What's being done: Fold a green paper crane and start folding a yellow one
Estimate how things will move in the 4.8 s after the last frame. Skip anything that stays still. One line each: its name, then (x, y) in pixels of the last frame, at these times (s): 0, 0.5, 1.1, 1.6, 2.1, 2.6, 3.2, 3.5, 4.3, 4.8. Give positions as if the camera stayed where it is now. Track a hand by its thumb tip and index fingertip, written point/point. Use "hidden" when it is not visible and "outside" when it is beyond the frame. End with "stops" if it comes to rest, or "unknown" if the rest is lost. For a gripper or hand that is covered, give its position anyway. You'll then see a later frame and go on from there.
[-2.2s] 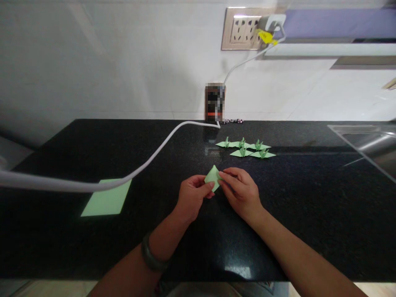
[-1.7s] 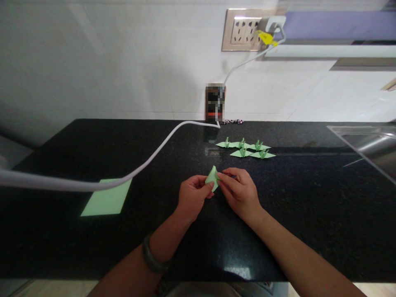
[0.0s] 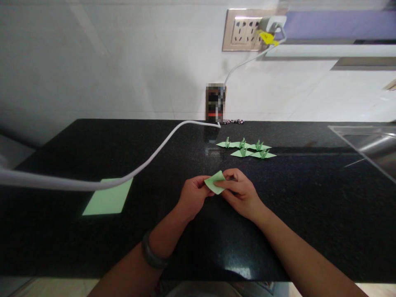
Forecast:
partly folded green paper: (215, 182) (219, 181) (220, 181) (220, 183) (221, 189) (221, 190) (218, 193) (216, 187) (209, 186) (212, 187)
left hand: (218, 184)/(219, 179) (217, 181)/(220, 178) (211, 176)/(218, 182) (216, 181)/(219, 183) (220, 185)/(222, 187) (221, 187)/(222, 190) (219, 188)/(219, 188) (212, 179)/(211, 173) (212, 181)/(211, 178) (211, 187)/(214, 183)
right hand: (222, 190)/(214, 185) (223, 185)/(217, 181) (221, 188)/(213, 181) (220, 190)/(213, 189) (225, 181)/(222, 183) (227, 179)/(221, 181) (222, 186)/(217, 184) (221, 186)/(220, 188) (215, 189)/(218, 179) (220, 191)/(221, 186)

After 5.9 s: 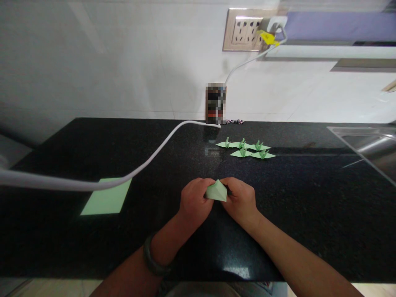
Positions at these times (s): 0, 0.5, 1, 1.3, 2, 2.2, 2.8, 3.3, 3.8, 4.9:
partly folded green paper: (217, 191) (207, 184) (212, 190) (210, 189) (213, 190) (214, 191) (213, 195) (213, 195) (214, 198) (213, 199)
left hand: (211, 189)/(216, 186) (210, 178)/(209, 177) (218, 185)/(220, 188) (216, 183)/(213, 183) (216, 182)/(217, 188) (220, 189)/(220, 188) (219, 193)/(221, 195) (218, 193)/(222, 197) (220, 195)/(222, 200) (221, 198)/(223, 202)
right hand: (223, 190)/(219, 185) (219, 188)/(220, 178) (220, 181)/(215, 184) (217, 185)/(216, 185) (217, 187)/(217, 185) stops

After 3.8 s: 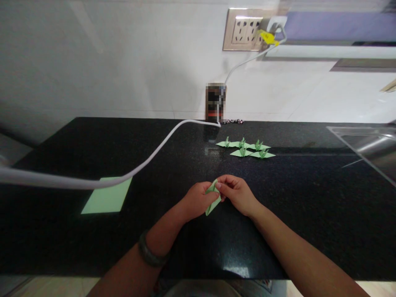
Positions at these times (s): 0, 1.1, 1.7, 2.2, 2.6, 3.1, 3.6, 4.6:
partly folded green paper: (213, 196) (213, 198) (213, 197) (212, 196) (213, 192) (213, 191) (212, 188) (215, 183)
left hand: (219, 194)/(222, 199) (221, 197)/(222, 200) (222, 196)/(224, 200) (220, 191)/(217, 197) (219, 189)/(219, 189) (218, 190)/(218, 193) (218, 185)/(213, 181) (218, 189)/(214, 178)
right hand: (216, 186)/(214, 185) (218, 187)/(216, 188) (219, 184)/(216, 187) (219, 184)/(217, 187) (220, 180)/(217, 182) (219, 182)/(219, 187) (215, 186)/(216, 184) (220, 180)/(216, 177)

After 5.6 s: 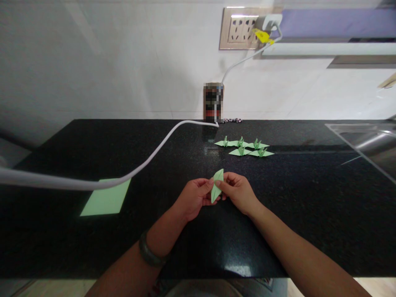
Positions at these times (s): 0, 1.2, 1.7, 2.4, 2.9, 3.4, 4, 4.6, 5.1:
left hand: (214, 180)/(218, 186) (217, 184)/(215, 190) (217, 184)/(215, 190) (219, 185)/(216, 192) (220, 187)/(219, 188) (218, 184)/(217, 191) (212, 178)/(213, 187) stops
right hand: (217, 182)/(216, 183) (221, 179)/(218, 176) (224, 176)/(219, 180) (221, 177)/(221, 185) (217, 182)/(218, 185) (217, 181)/(219, 184) (219, 180)/(217, 184) (217, 182)/(220, 186) (217, 183)/(219, 188)

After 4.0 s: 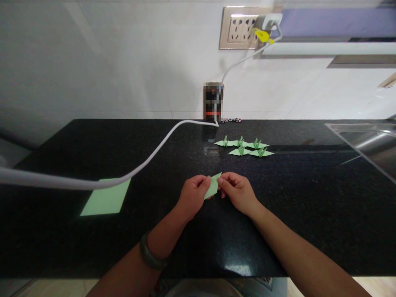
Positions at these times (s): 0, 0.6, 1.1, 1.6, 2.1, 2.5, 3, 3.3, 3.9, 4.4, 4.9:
partly folded green paper: (212, 186) (213, 185) (212, 187) (212, 186) (213, 185) (215, 187) (216, 185) (214, 182) (211, 181) (216, 191) (218, 195)
left hand: (212, 178)/(213, 187) (214, 181)/(214, 184) (212, 180)/(213, 186) (213, 180)/(212, 185) (218, 183)/(216, 187) (218, 184)/(215, 190) (218, 183)/(215, 189) (218, 187)/(215, 184) (212, 180)/(212, 177) (219, 188)/(217, 191) (220, 192)/(219, 195)
right hand: (219, 180)/(217, 184) (217, 182)/(220, 185) (217, 183)/(219, 188) (215, 183)/(217, 183) (220, 178)/(220, 180) (217, 181)/(219, 183) (233, 168)/(220, 180) (220, 178)/(221, 182) (212, 191)/(217, 199) (216, 185)/(218, 185) (224, 175)/(222, 179)

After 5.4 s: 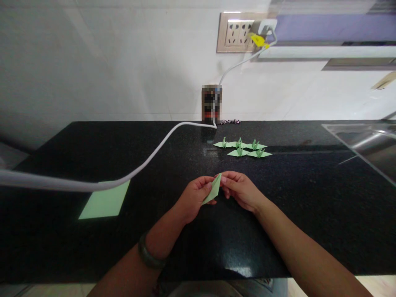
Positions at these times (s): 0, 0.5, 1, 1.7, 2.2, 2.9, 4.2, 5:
left hand: (215, 183)/(218, 184) (218, 186)/(219, 183) (225, 196)/(223, 191) (221, 190)/(224, 189) (221, 191)/(223, 186) (220, 191)/(225, 187) (216, 182)/(224, 187) (221, 191)/(223, 185)
right hand: (222, 178)/(218, 177) (218, 192)/(216, 187) (220, 182)/(220, 177) (220, 189)/(218, 175) (226, 180)/(222, 176) (223, 182)/(216, 179) (220, 187)/(219, 183) (224, 190)/(212, 190)

